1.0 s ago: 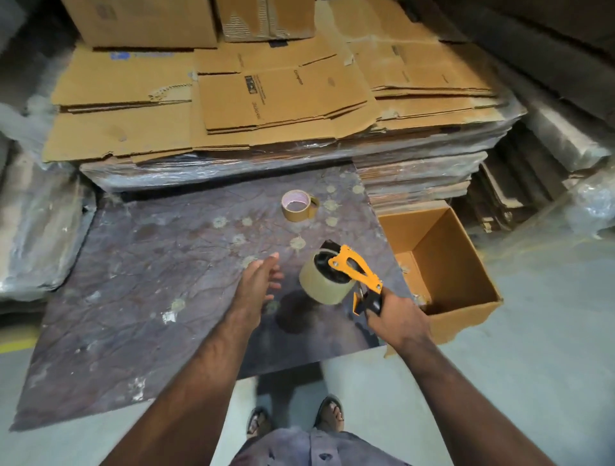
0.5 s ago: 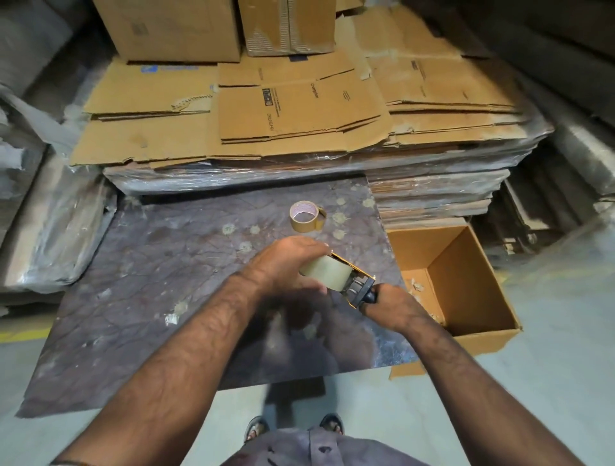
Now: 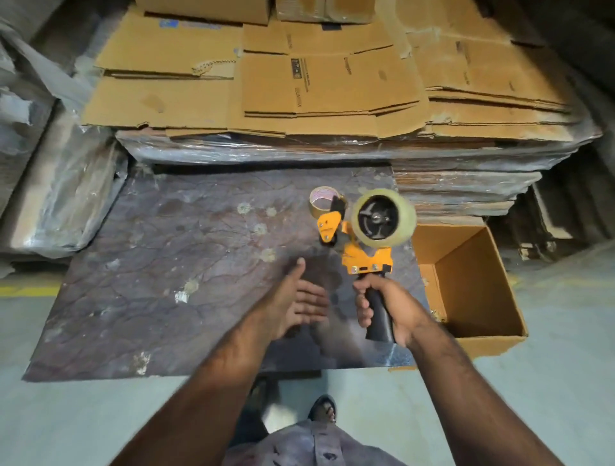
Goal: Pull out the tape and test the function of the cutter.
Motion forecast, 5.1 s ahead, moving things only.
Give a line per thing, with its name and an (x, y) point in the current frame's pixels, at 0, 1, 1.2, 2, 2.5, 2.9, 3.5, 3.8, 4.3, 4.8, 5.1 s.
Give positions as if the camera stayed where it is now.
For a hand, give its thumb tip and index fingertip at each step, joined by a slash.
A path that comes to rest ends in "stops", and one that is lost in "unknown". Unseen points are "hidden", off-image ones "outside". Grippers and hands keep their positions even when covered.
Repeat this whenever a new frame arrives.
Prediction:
orange tape dispenser with clear tape roll: (370, 250) (344, 274) (357, 269) (354, 301) (337, 332) (343, 375) (341, 362) (339, 365) (345, 394) (343, 409) (340, 404)
left hand: (304, 260)/(326, 300) (311, 246)/(319, 270) (311, 266)/(325, 274) (302, 259)/(297, 251) (303, 287)/(299, 286) (311, 321)/(320, 320) (309, 315)/(325, 310) (299, 325)/(330, 306) (315, 331)/(335, 319) (317, 348)/(336, 326) (319, 351)/(332, 328)
right hand: (353, 288)/(362, 294) (318, 302)/(320, 311) (326, 298)/(329, 306) (322, 335)/(328, 350) (316, 368)/(316, 381) (334, 419)/(332, 421) (334, 409)/(335, 411) (330, 409)/(332, 412) (335, 455)/(333, 455) (328, 449)/(332, 461) (333, 449)/(336, 460)

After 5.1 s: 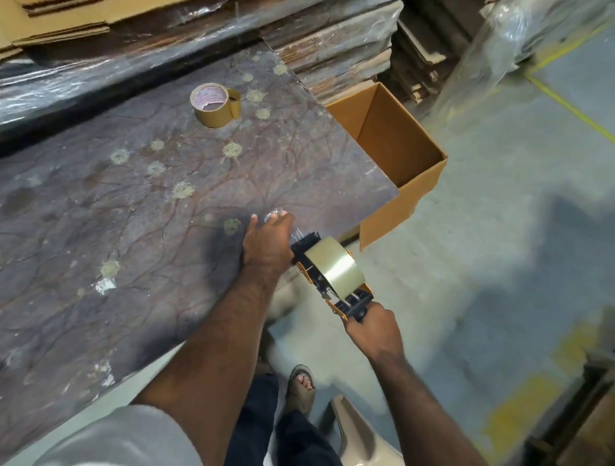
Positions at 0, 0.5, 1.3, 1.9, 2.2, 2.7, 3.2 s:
orange tape dispenser with clear tape roll: (333, 277) (334, 269) (363, 292) (311, 224) (190, 184) (209, 118) (266, 123)
left hand: (290, 247)/(291, 219) (293, 243)/(291, 213) (315, 259)/(291, 217) (203, 231)/(209, 203) (106, 222)/(95, 160) (119, 191)/(124, 156) (239, 176)/(227, 156)
right hand: (347, 313)/(355, 320) (350, 309)/(357, 314) (360, 335)/(367, 343) (285, 280)/(303, 293) (174, 256)/(198, 261) (228, 185)/(230, 194) (297, 162)/(311, 148)

